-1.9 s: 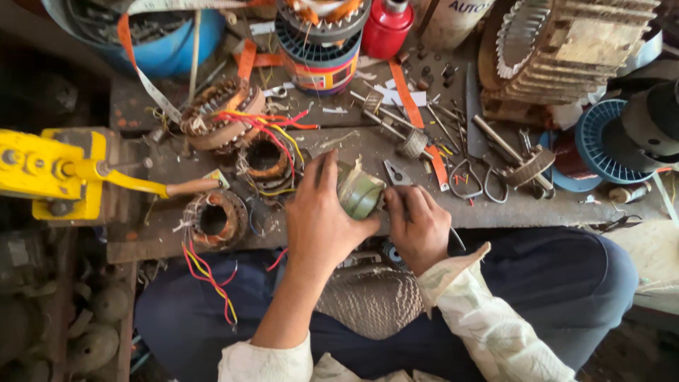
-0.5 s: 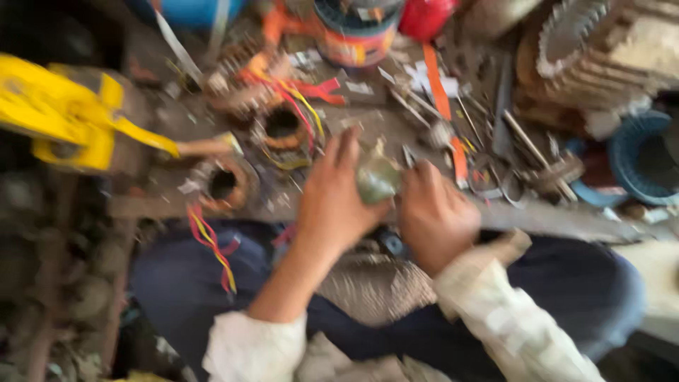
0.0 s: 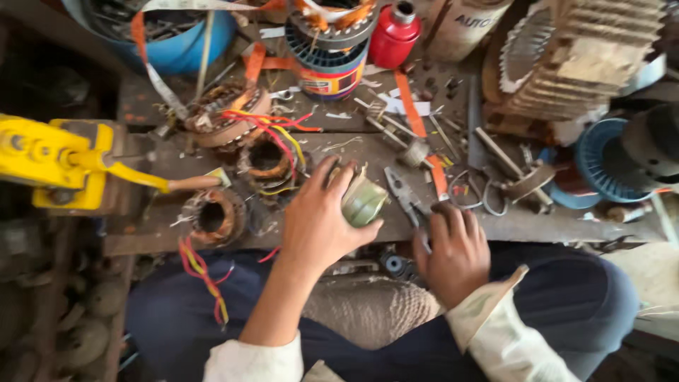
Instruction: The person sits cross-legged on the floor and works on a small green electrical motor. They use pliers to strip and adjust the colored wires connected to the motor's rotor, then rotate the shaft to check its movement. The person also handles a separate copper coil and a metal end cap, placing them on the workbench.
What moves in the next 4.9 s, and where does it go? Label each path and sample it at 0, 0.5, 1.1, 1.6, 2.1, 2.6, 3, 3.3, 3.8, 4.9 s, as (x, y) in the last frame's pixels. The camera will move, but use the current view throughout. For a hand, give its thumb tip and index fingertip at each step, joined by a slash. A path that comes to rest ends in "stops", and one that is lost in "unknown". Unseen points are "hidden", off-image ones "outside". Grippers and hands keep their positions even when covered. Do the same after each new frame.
small green electric motor: (359, 198) (373, 218) (370, 190) (373, 193) (374, 195) (377, 198) (376, 197) (377, 199) stops
metal combination pliers: (410, 205) (437, 235) (429, 240) (423, 233) (423, 235) (413, 242) (418, 241) (419, 239) (415, 253) (417, 253)
left hand: (379, 224)/(353, 162) (377, 239)/(375, 176) (379, 207)/(360, 163) (380, 212)/(363, 162) (383, 214)/(366, 163) (385, 216)/(368, 165) (385, 216)/(369, 165) (385, 216)/(369, 166) (382, 219)/(373, 168) (383, 220)/(376, 168)
right hand: (420, 234)/(431, 219) (436, 268)/(430, 262) (452, 283)/(442, 244) (448, 269)/(441, 246) (443, 270)/(439, 240) (420, 283)/(411, 266) (423, 287)/(422, 260) (428, 285)/(428, 254) (431, 322)/(411, 303) (428, 314)/(417, 304)

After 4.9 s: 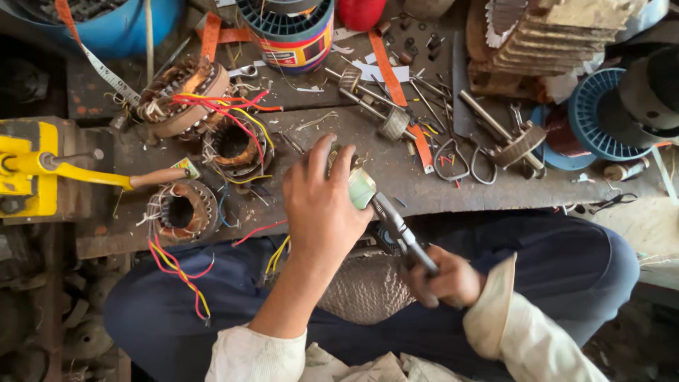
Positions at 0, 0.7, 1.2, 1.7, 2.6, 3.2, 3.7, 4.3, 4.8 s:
small green electric motor: (356, 185) (353, 189) (352, 187) (327, 190) (330, 187) (327, 189) (337, 194) (362, 172) (353, 181)
metal combination pliers: (403, 235) (399, 225) (387, 232) (389, 225) (407, 224) (405, 219) (390, 179) (398, 183) (398, 183)
left hand: (363, 203)/(349, 148) (362, 202)/(344, 151) (360, 205)/(344, 144) (290, 145)/(304, 140) (301, 145)/(291, 152) (289, 144)/(296, 140) (303, 147)/(279, 147) (378, 170)/(374, 151) (347, 161)/(350, 149)
right hand: (418, 297)/(406, 287) (412, 264)/(410, 245) (395, 279)/(397, 276) (400, 270)/(395, 267) (400, 252)/(397, 237) (399, 249)/(403, 235) (406, 212)/(410, 188) (374, 277)/(360, 261) (369, 213)/(379, 205)

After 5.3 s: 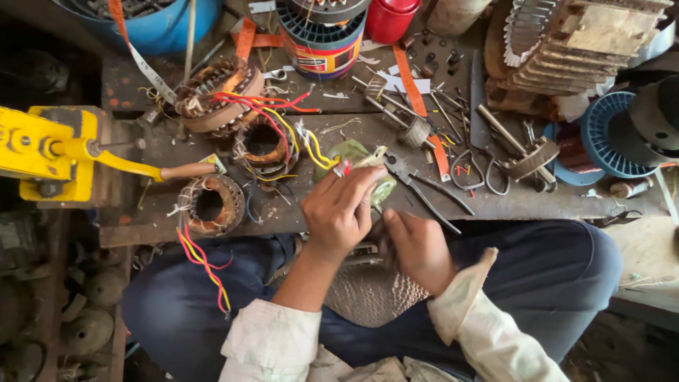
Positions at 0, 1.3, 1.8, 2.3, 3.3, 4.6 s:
small green electric motor: (363, 172) (362, 186) (363, 180) (371, 172) (381, 178) (383, 176)
metal combination pliers: (416, 186) (416, 186) (414, 185) (428, 202) (406, 235) (415, 230)
left hand: (369, 182)/(381, 168) (335, 199)/(338, 193) (382, 213)/(324, 141) (374, 151)/(323, 183) (384, 201)/(387, 140) (385, 199)/(386, 137)
right hand: (390, 214)/(386, 226) (391, 213)/(391, 217) (416, 215)/(435, 195) (440, 226)/(450, 230) (421, 274)/(400, 275) (431, 275)/(414, 289)

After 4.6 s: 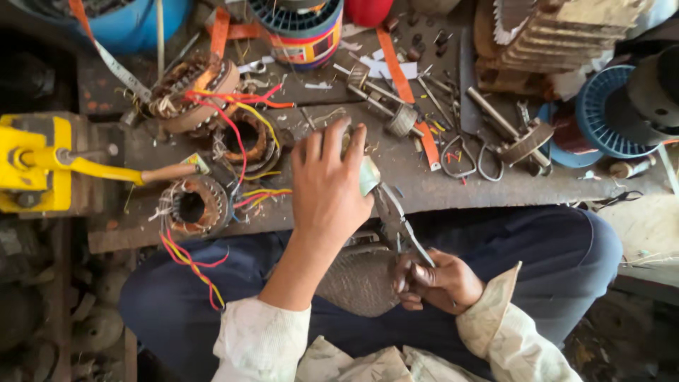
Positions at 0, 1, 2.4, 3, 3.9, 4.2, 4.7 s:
small green electric motor: (362, 170) (364, 177) (353, 186) (350, 186) (340, 178) stops
metal combination pliers: (400, 224) (422, 224) (396, 161) stops
left hand: (365, 194)/(361, 129) (375, 194)/(367, 139) (364, 221)/(368, 148) (365, 223)/(370, 149) (301, 194)/(301, 201) (300, 190)/(303, 196) (322, 211)/(300, 198)
right hand: (416, 270)/(400, 285) (417, 260)/(426, 237) (393, 187)/(392, 172) (415, 148)/(411, 199) (406, 157)/(399, 163) (373, 199)/(385, 180) (365, 204)/(377, 196)

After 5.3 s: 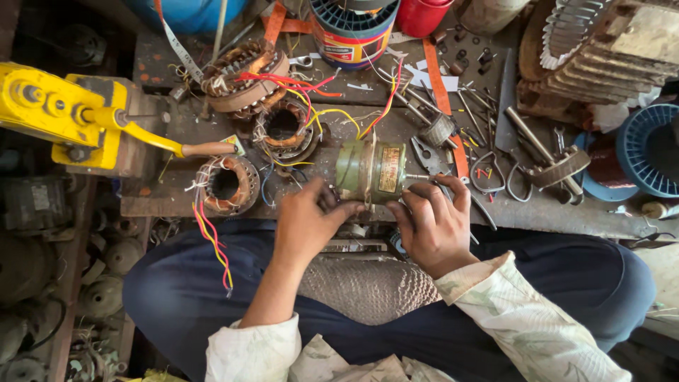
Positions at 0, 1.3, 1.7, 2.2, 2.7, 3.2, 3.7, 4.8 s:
left hand: (359, 205)/(327, 192) (327, 176)/(326, 184) (327, 170)/(327, 195) (327, 172)/(334, 194) (331, 185)/(330, 187) (325, 178)/(336, 191) (352, 205)/(334, 195) (374, 144)/(352, 157)
right hand: (391, 201)/(404, 194) (389, 204)/(403, 194) (391, 204)/(405, 193) (392, 202)/(405, 192) (394, 204)/(408, 193) (395, 201)/(409, 192) (396, 205)/(407, 193) (446, 152)/(442, 155)

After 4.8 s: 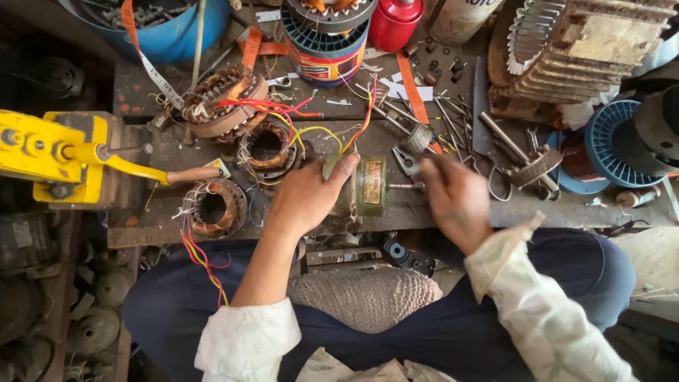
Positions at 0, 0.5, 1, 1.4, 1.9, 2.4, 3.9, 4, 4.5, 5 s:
left hand: (352, 157)/(334, 170) (356, 214)/(343, 165) (315, 190)/(308, 183) (317, 187)/(320, 188) (312, 197)/(317, 199) (313, 192)/(323, 194) (332, 223)/(327, 220) (329, 215)/(328, 223) (333, 213)/(329, 221) (330, 219)/(327, 220)
right hand: (422, 159)/(419, 162) (402, 171)/(386, 158) (394, 171)/(384, 162) (396, 179)/(386, 172) (397, 183)/(390, 178) (398, 185)/(393, 182) (398, 178)/(409, 168) (398, 185)/(409, 174) (399, 206)/(406, 197) (402, 195)/(402, 190)

